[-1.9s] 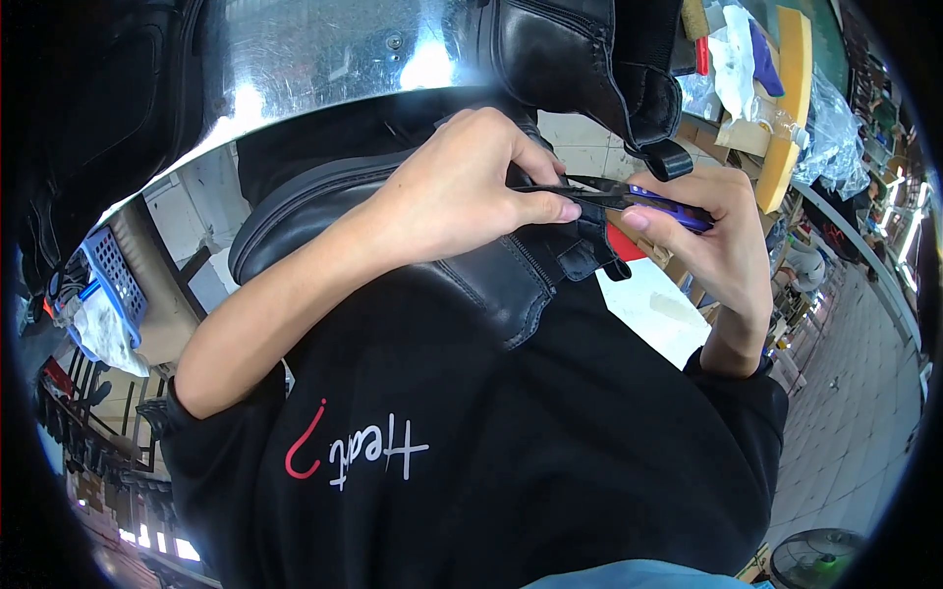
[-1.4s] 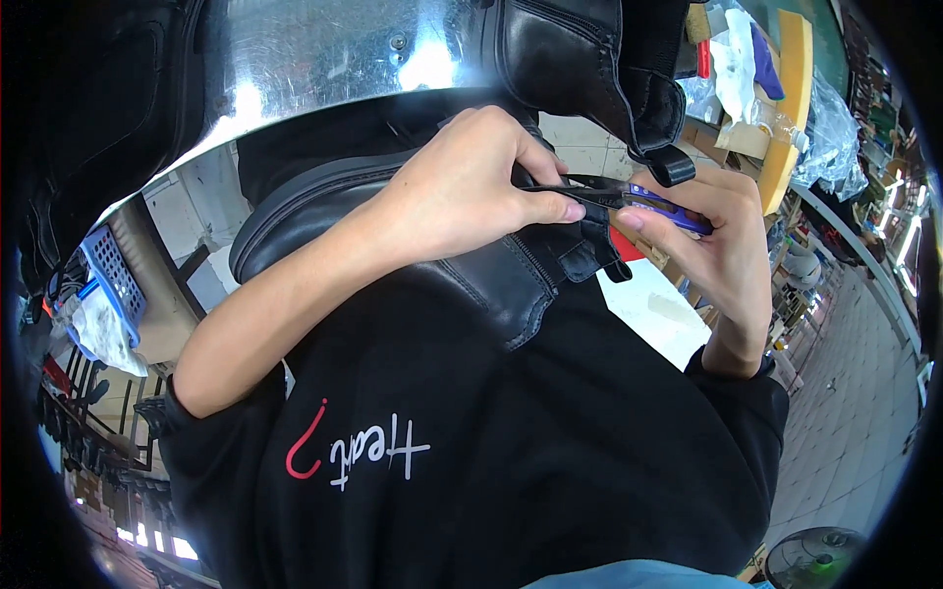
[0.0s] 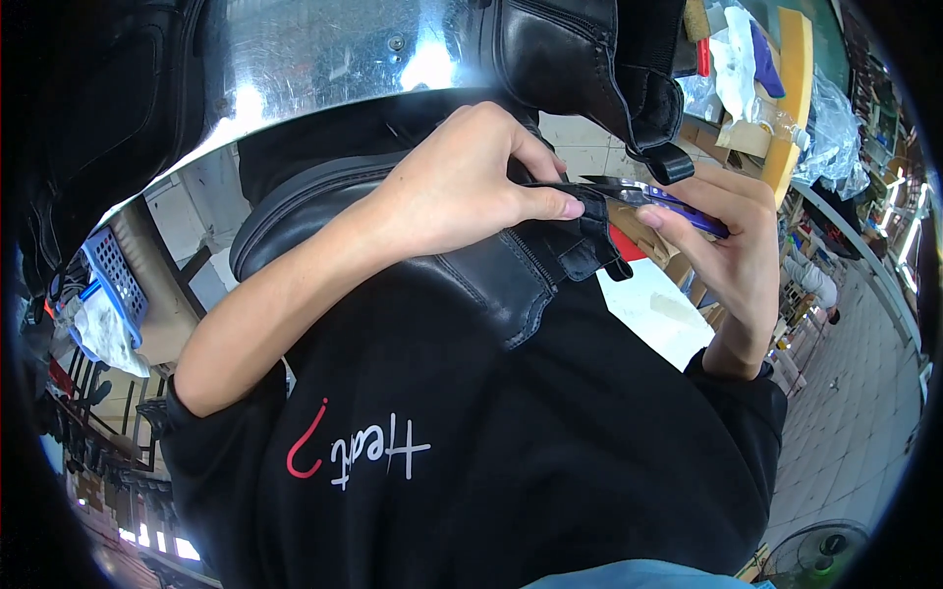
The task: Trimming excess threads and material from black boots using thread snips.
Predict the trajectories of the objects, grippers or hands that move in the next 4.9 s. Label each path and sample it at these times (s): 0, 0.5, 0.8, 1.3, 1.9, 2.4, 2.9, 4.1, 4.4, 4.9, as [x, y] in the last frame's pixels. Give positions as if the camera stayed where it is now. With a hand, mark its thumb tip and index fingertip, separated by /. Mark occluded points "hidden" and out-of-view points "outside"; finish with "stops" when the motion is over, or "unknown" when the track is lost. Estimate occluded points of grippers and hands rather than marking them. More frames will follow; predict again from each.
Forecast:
black leather ankle boot: [457, 264] [454, 264] [455, 263] [461, 252] [470, 257] [481, 264] [458, 227] [438, 216] [438, 219] [429, 229]
purple-handled thread snips: [659, 199] [655, 201] [661, 196] [656, 187] [641, 212] [667, 204] [579, 163] [612, 177] [588, 192] [537, 174]
left hand: [569, 217]/[556, 196] [571, 217]/[556, 197] [571, 214]/[555, 196] [563, 183]/[558, 172] [571, 213]/[570, 193] [520, 237]/[550, 232] [493, 106]/[511, 128] [346, 173]/[328, 150] [364, 162]/[349, 142] [371, 175]/[423, 152]
right hand: [642, 220]/[659, 193] [643, 221]/[664, 196] [650, 212]/[668, 190] [617, 245]/[658, 210] [594, 229]/[627, 236] [621, 227]/[655, 225] [548, 151]/[540, 161] [576, 193]/[583, 182] [576, 214]/[574, 171] [530, 196]/[540, 158]

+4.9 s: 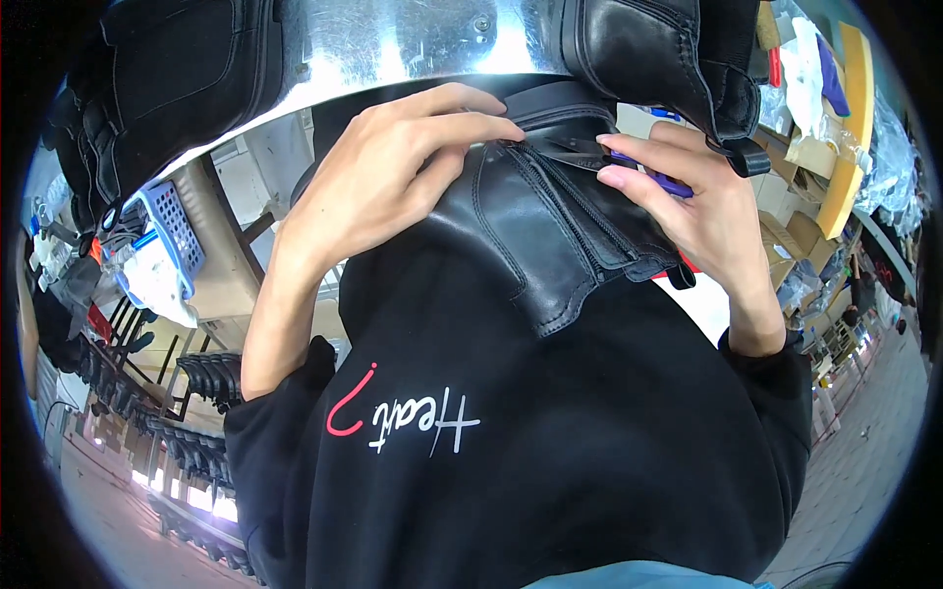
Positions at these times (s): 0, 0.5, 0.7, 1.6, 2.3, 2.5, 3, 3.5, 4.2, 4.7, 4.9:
black leather ankle boot: [508, 206] [505, 208] [506, 208] [505, 208] [521, 225] [527, 215] [520, 213] [505, 202] [411, 156] outside outside
purple-handled thread snips: [619, 163] [613, 165] [611, 165] [620, 171] [600, 166] [605, 154] [601, 156] [611, 164] [833, 221] [754, 108] [755, 102]
left hand: [455, 147]/[508, 131] [454, 150]/[504, 134] [454, 150]/[502, 135] [458, 152]/[502, 132] [487, 211]/[505, 178] [495, 254]/[514, 218] [490, 187]/[485, 168] [491, 169]/[464, 121] [347, 121]/[371, 113] outside outside
right hand: [611, 184]/[621, 148] [602, 182]/[619, 155] [601, 182]/[617, 155] [610, 184]/[628, 162] [584, 181]/[594, 149] [591, 174]/[601, 145] [573, 179]/[598, 146] [581, 179]/[598, 144] [795, 192]/[787, 200] [724, 90]/[713, 99] [734, 79]/[719, 119]

